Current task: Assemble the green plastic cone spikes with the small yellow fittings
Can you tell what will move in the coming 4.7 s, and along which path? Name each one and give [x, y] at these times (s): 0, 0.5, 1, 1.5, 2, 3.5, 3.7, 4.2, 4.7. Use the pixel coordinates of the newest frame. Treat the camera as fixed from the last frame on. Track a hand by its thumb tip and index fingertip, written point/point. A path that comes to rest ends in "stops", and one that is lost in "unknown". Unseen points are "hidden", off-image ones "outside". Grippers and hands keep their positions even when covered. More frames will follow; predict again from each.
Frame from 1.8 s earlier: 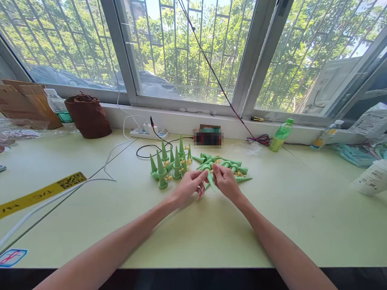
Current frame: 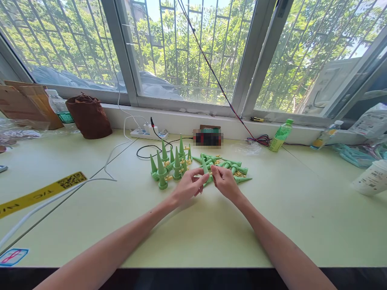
green plastic cone spike with yellow fitting: [206, 171] [210, 168] [208, 173] [209, 180] [209, 168] [208, 168] [210, 166] [207, 173] [209, 181]
left hand: [211, 175]/[206, 182] [208, 171]/[207, 175] [208, 169]/[207, 182] [212, 176]/[208, 177] [211, 175]/[207, 170] [210, 173]/[208, 169] [205, 166]/[204, 180] [206, 168]/[208, 186] [210, 176]/[204, 181]

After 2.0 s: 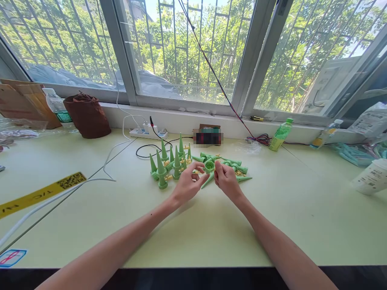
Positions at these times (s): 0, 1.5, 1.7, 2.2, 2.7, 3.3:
green plastic cone spike with yellow fitting: [209, 168] [208, 168] [210, 165] [207, 173] [209, 181] [208, 170]
left hand: [211, 174]/[207, 169] [210, 172]/[208, 169] [205, 166]/[204, 179] [206, 168]/[208, 185] [210, 175]/[204, 181] [211, 177]/[208, 170]

